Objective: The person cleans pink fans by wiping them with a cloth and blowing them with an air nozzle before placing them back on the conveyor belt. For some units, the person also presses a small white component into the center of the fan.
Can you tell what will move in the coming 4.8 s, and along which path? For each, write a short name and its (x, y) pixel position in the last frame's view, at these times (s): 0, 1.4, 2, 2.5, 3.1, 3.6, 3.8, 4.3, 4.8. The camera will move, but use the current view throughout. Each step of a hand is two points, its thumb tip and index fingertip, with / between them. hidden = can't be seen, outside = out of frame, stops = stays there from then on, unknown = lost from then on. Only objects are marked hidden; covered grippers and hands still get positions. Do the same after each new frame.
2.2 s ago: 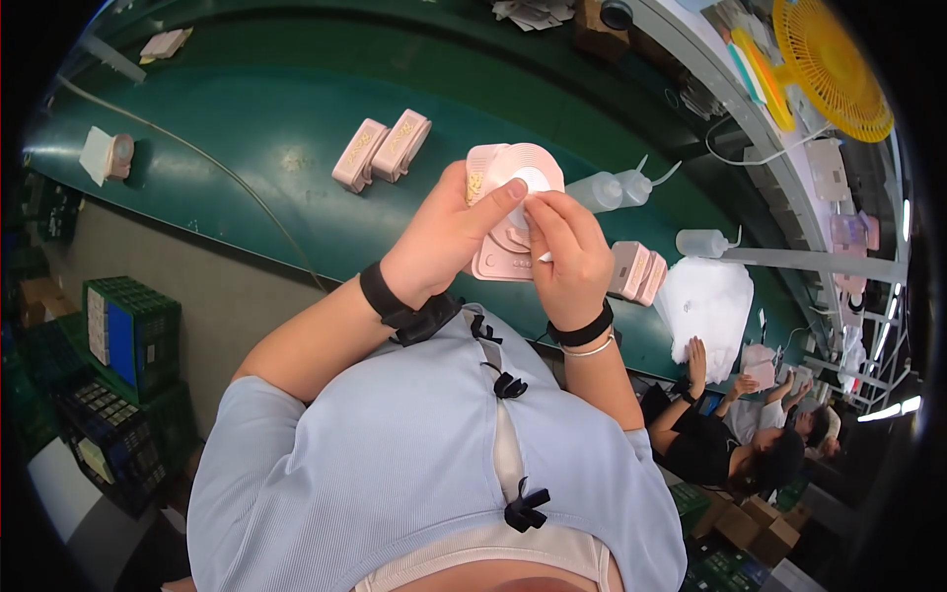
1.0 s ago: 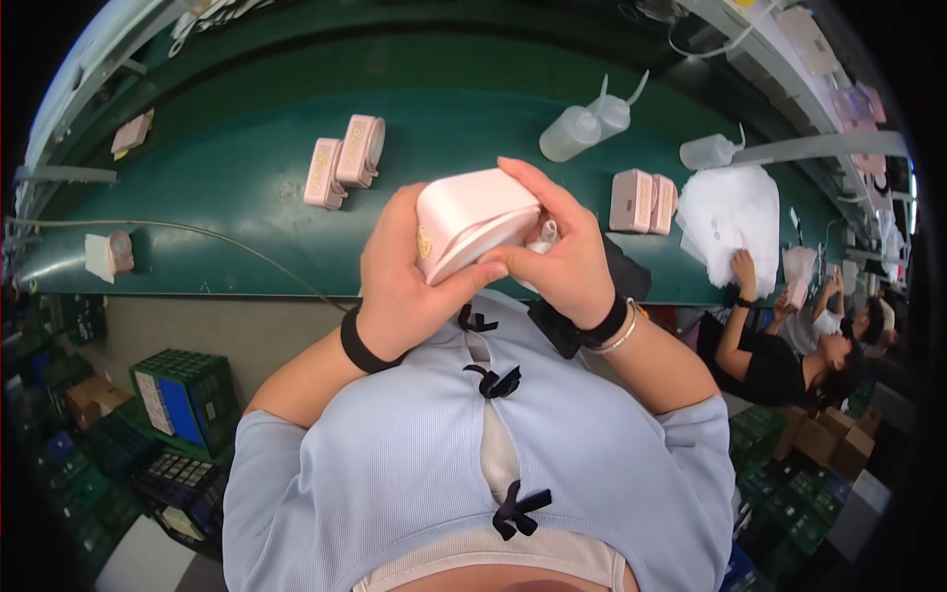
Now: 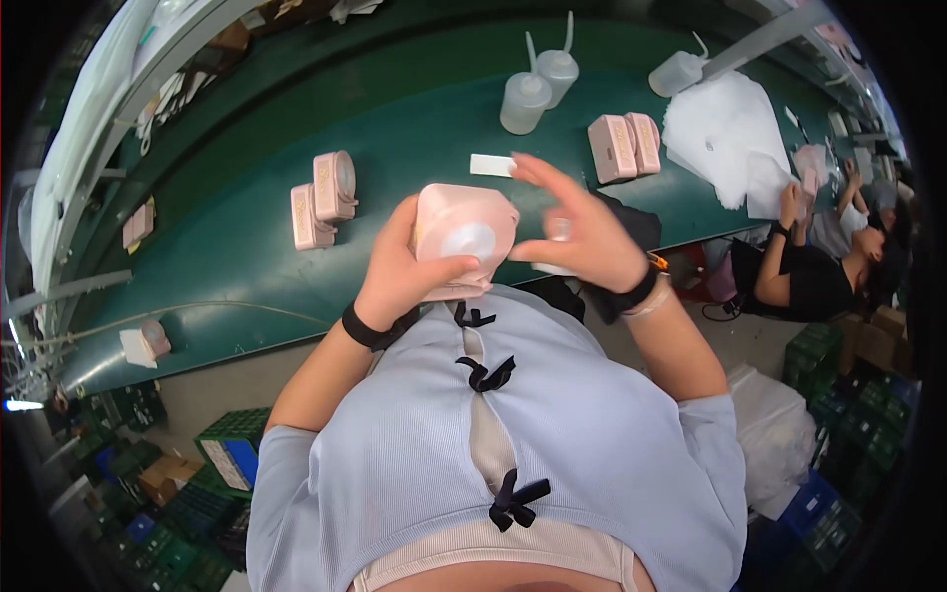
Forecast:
pink fan: (465, 237) (280, 284) (274, 310) (304, 277) (352, 224) (425, 197) (431, 165) (417, 158) (439, 199)
white wiping cloth: (556, 249) hidden hidden hidden (610, 280) (614, 235) (601, 238) (566, 247) (528, 256)
orange air blow gun: (657, 263) (457, 308) (429, 298) (570, 270) (646, 266) (662, 259) stops
left hand: (478, 258)/(447, 200) (289, 301)/(258, 267) (275, 308)/(275, 287) (275, 272)/(256, 257) (357, 254)/(355, 248) (423, 241)/(448, 229) (437, 218)/(475, 217) (423, 200)/(451, 183) (396, 183)/(389, 149)
right hand: (529, 253)/(524, 186) (485, 322)/(497, 285) (458, 317)/(475, 281) (559, 291)/(564, 263) (634, 249)/(629, 253) (626, 227)/(625, 176) (581, 198)/(536, 130) (571, 188)/(524, 124) (498, 232)/(486, 176)

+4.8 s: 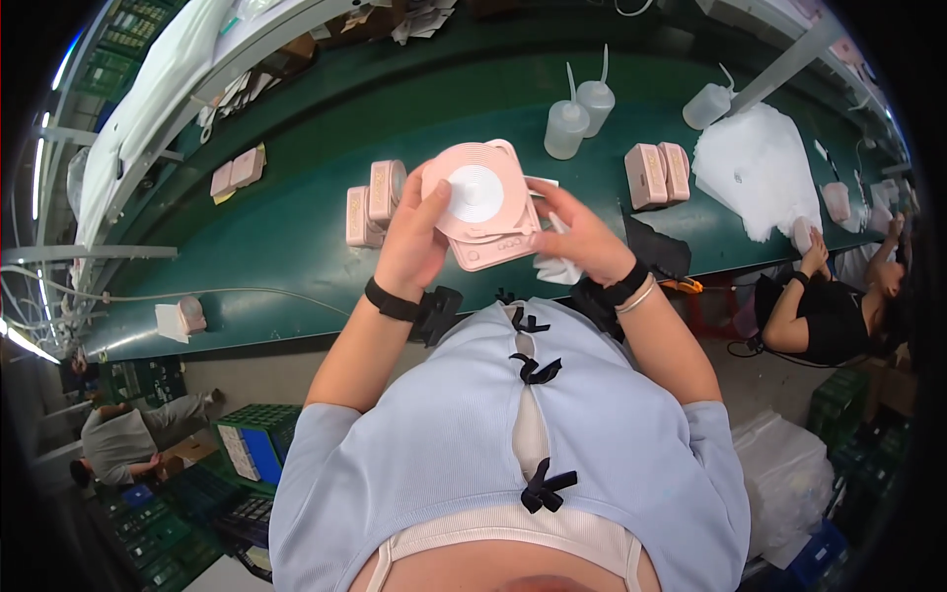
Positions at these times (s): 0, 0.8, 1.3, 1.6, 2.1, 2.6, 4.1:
pink fan: (482, 203) (499, 217) (522, 220) (521, 212) (441, 219) (437, 221) (524, 175)
white wiping cloth: (558, 260) (568, 261) (567, 249) (567, 242) (566, 231) (577, 177) (601, 232)
left hand: (447, 184)/(442, 157) (487, 251)/(447, 162) (538, 271)/(471, 175) (539, 254)/(472, 174) (432, 184)/(487, 177) (463, 191)/(514, 201) (541, 178)/(577, 181)
right hand: (532, 235)/(525, 188) (518, 262)/(523, 178) (520, 260)/(534, 185) (525, 246)/(533, 186) (546, 212)/(535, 173) (575, 184)/(573, 148) (574, 235)/(594, 179)

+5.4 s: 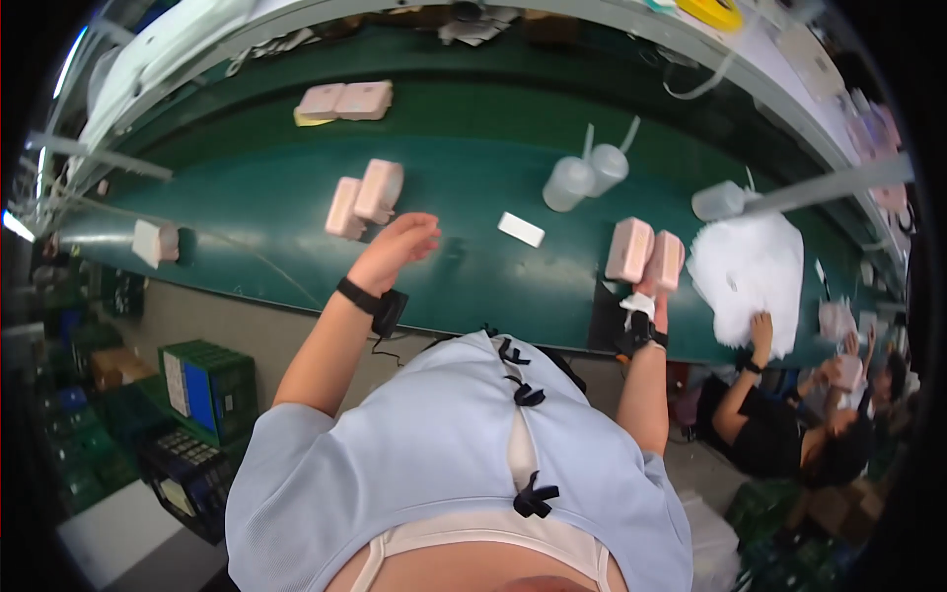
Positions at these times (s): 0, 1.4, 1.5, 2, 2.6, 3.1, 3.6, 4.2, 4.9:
pink fan: (364, 99) (464, 167) (443, 203) (341, 294) (286, 318) (277, 304) (350, 270) (522, 241) (702, 297)
white wiping cloth: (638, 306) (612, 377) hidden hidden hidden (488, 305) (585, 384) (594, 365) (663, 332)
orange air blow gun: (623, 357) (642, 369) (656, 371) (475, 330) (402, 326) (388, 338) (606, 370) (621, 367) hidden
left hand: (426, 222)/(432, 220) (433, 199)/(447, 189) (424, 227)/(439, 211) (348, 295)/(350, 267) (292, 310)/(311, 300) (274, 316)/(290, 302) (328, 271)/(342, 255) (480, 236)/(507, 237) (578, 274)/(589, 257)
right hand: (665, 287)/(646, 275) (632, 368)/(630, 365) (649, 364)/(650, 361) (495, 347)/(513, 332) (439, 337)/(458, 319) (424, 343)/(446, 326) (597, 359)/(602, 360) (608, 354)/(602, 355) (683, 313)/(697, 306)

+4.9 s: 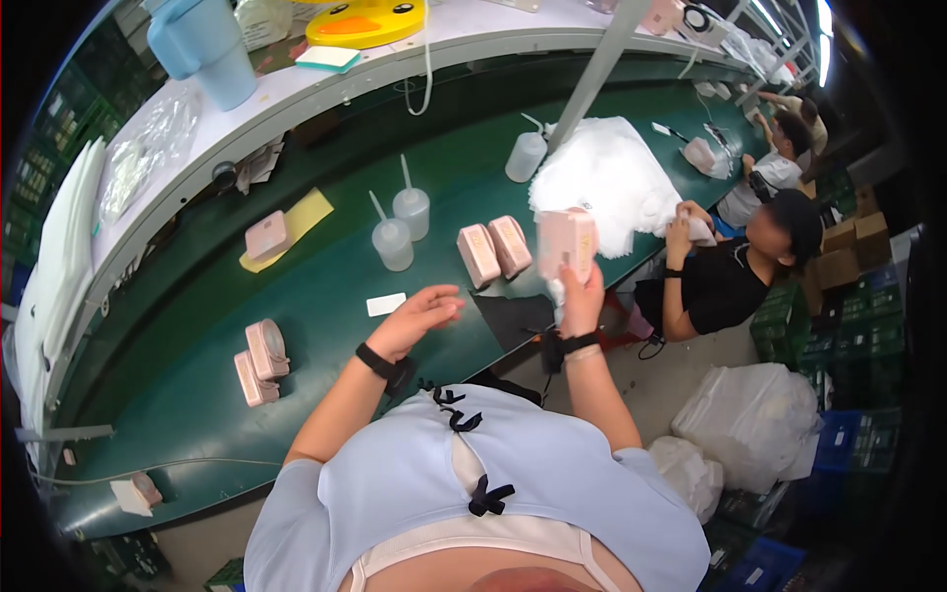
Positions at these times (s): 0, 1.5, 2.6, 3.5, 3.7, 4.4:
pink fan: (567, 246) (540, 239) stops
pink fan: (266, 235) (304, 211) (388, 345) (366, 347) stops
white wiping cloth: (558, 296) (555, 368) (419, 371) (448, 329) (432, 329) (413, 370)
left hand: (449, 308)/(452, 288) (324, 220)/(284, 213) (409, 374)/(370, 327) (430, 338)/(432, 326) (415, 337)/(413, 325) (384, 346)/(371, 342)
right hand: (562, 269)/(572, 255) (556, 377)/(558, 367) (384, 352)/(397, 341) (446, 321)/(446, 307) (470, 332)/(474, 318) (429, 363)/(423, 360)

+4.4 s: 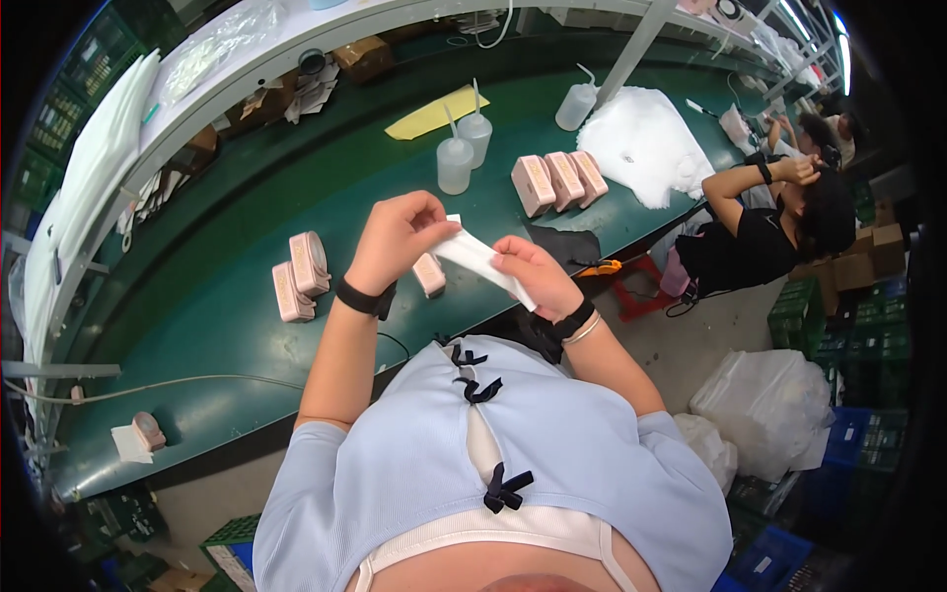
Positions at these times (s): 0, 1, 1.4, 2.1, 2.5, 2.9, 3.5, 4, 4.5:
pink fan: (428, 274) (428, 274) (428, 274) (428, 274) (428, 274) (428, 274) (440, 257) (456, 278) (439, 282)
white wiping cloth: (481, 260) (567, 183) (541, 174) (525, 193) (566, 217) (600, 300) (550, 257) (434, 299) (452, 248)
translucent squeeze bottle: (454, 166) (444, 163) (491, 245) (475, 272) (478, 181) (473, 174) stops
left hand: (455, 231)/(441, 227) (467, 172)/(429, 159) (499, 246)/(487, 219) (494, 271)/(482, 253) (494, 200)/(462, 173) (479, 246)/(440, 203) (437, 282)/(416, 237) (451, 319)/(446, 268) (440, 309)/(434, 259)
right hand: (496, 255)/(489, 255) (568, 180)/(565, 167) (542, 184)/(541, 158) (527, 205)/(528, 177) (575, 209)/(569, 203) (601, 279)/(593, 285) (559, 258)/(552, 247) (477, 356)/(450, 314) (470, 321)/(450, 273)

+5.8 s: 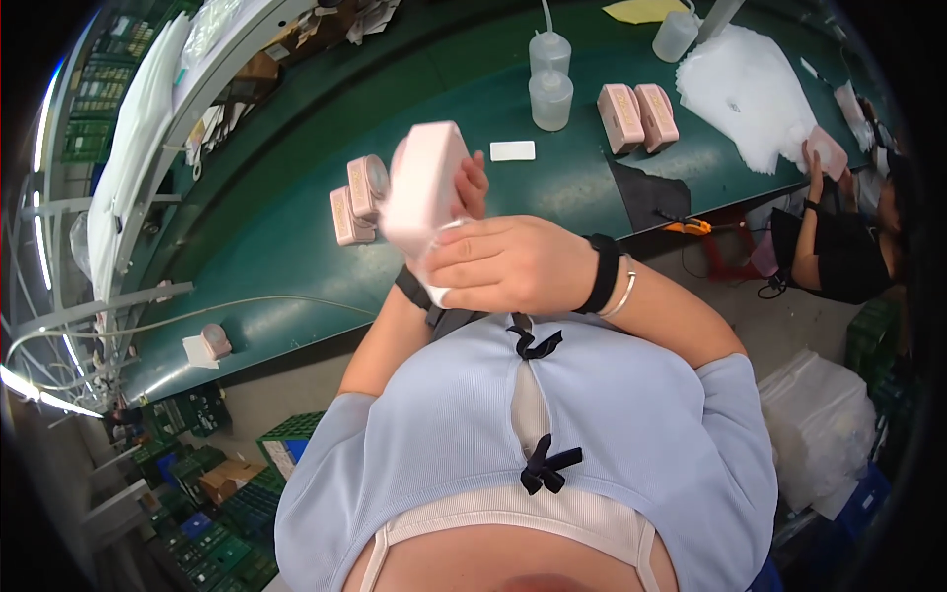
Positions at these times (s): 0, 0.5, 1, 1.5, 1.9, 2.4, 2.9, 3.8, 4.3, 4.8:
pink fan: (425, 185) (420, 171) (417, 183) (359, 246) (335, 295) (346, 285) (483, 215) (609, 118) (640, 121) (640, 121)
white wiping cloth: (440, 263) (657, 276) (666, 258) hidden hidden hidden hidden hidden hidden hidden
orange air blow gun: (690, 226) (690, 226) (698, 230) (478, 281) (421, 298) (428, 290) (568, 247) (709, 230) (690, 215) (624, 226)
left hand: (425, 171)/(460, 154) (454, 163)/(488, 145) (447, 180)/(477, 164) (381, 237)/(409, 222) (336, 284)/(363, 270) (347, 272)/(324, 259) (484, 200)/(465, 177) (615, 117)/(582, 93) (595, 171)/(591, 155) (390, 169)/(356, 171)
right hand: (477, 305)/(457, 286) (659, 246)/(652, 257) (670, 236)/(668, 238) (542, 278)/(543, 255) (509, 295)/(508, 272) (508, 284)/(507, 265) (593, 279)/(596, 260) (685, 280)/(691, 257) (684, 263)/(684, 240) (656, 253)/(640, 228)

